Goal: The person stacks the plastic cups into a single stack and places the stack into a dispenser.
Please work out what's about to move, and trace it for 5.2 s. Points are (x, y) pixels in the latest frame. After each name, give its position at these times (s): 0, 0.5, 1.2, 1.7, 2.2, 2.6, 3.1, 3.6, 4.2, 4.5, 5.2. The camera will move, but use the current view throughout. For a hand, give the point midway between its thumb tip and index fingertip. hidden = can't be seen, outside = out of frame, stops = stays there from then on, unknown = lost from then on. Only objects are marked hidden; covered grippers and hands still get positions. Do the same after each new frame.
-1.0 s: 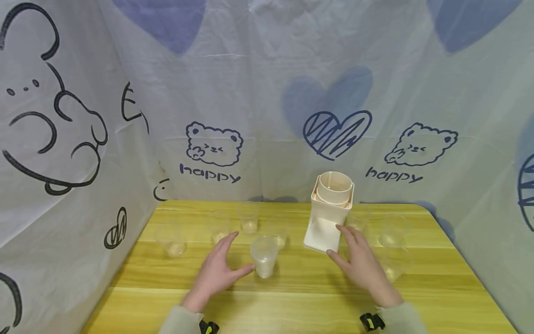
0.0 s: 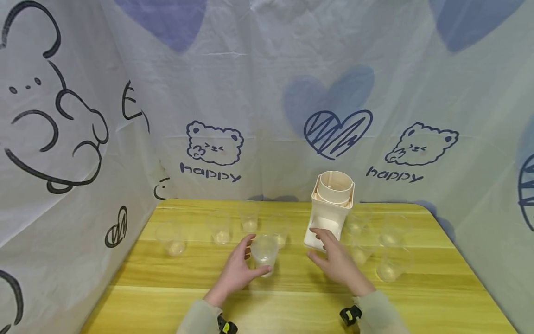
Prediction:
clear plastic cup: (279, 233) (279, 233) (279, 233) (279, 233) (279, 233) (280, 232) (281, 233) (285, 236) (288, 229) stops
right hand: (305, 237) (297, 231) (286, 224) (281, 221) (279, 221) (277, 220) (280, 220) (283, 222) (285, 217) (290, 214) (293, 217)

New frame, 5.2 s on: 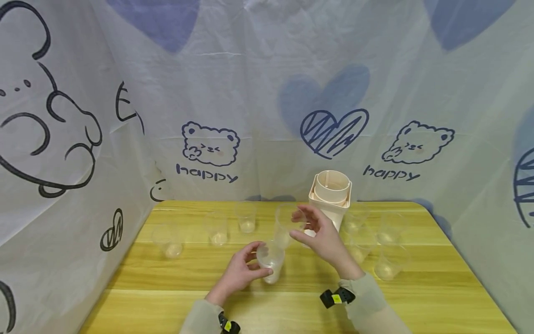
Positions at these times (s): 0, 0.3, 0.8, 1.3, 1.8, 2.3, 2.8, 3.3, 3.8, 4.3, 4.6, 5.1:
clear plastic cup: (287, 227) (281, 233) (277, 241) (274, 247) (272, 254) (271, 258) (271, 258) (270, 259) (270, 259) hidden hidden hidden
right hand: (290, 217) (285, 223) (280, 228) (277, 234) (274, 240) (273, 244) (273, 246) (272, 247) (274, 245) (293, 241) (314, 235) (339, 226)

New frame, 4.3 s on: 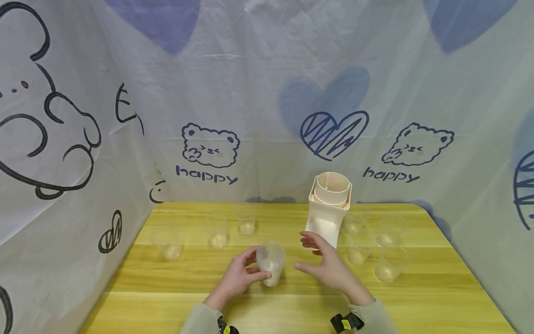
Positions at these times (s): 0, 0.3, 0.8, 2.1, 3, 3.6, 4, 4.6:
clear plastic cup: (358, 250) (358, 250) hidden (358, 250) (350, 253) (342, 252) (331, 248) (314, 242)
right hand: (293, 243) (313, 237) (339, 227) (347, 234) (342, 240) (337, 237) (327, 238) (312, 232)

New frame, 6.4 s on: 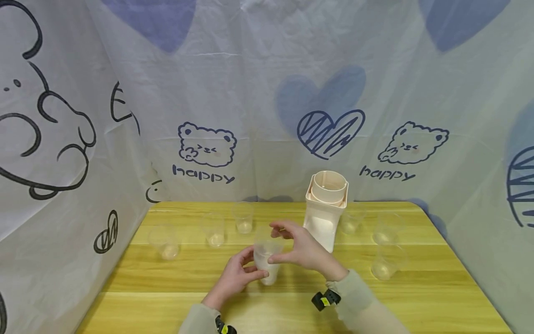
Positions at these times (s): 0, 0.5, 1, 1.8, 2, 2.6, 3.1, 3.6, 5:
right hand: (267, 237) (267, 242) (266, 244) (268, 243) (272, 242) (296, 240) (330, 235) (361, 234) (379, 242)

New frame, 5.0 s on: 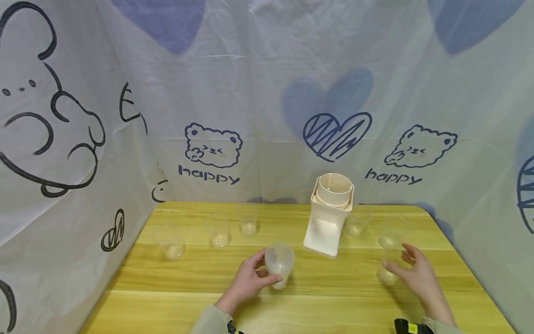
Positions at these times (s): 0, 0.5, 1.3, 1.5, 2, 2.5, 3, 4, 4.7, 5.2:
clear plastic cup: (390, 266) (392, 266) (376, 262) (365, 260) (339, 248) (312, 237) (292, 234) (284, 247) (280, 255) (280, 257)
right hand: (385, 246) (388, 250) (371, 246) (360, 243) (333, 235) (310, 226) (292, 226) (283, 234) (280, 241) (280, 245)

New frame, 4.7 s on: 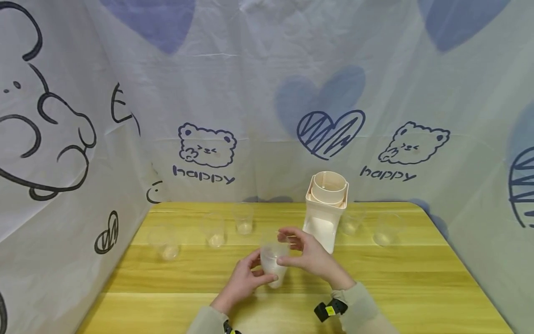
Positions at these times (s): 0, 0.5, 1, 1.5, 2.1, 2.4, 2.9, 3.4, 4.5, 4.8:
right hand: (275, 240) (276, 245) (276, 247) (276, 247) (277, 248) (278, 247) (299, 241) (334, 226) (351, 208) (349, 207)

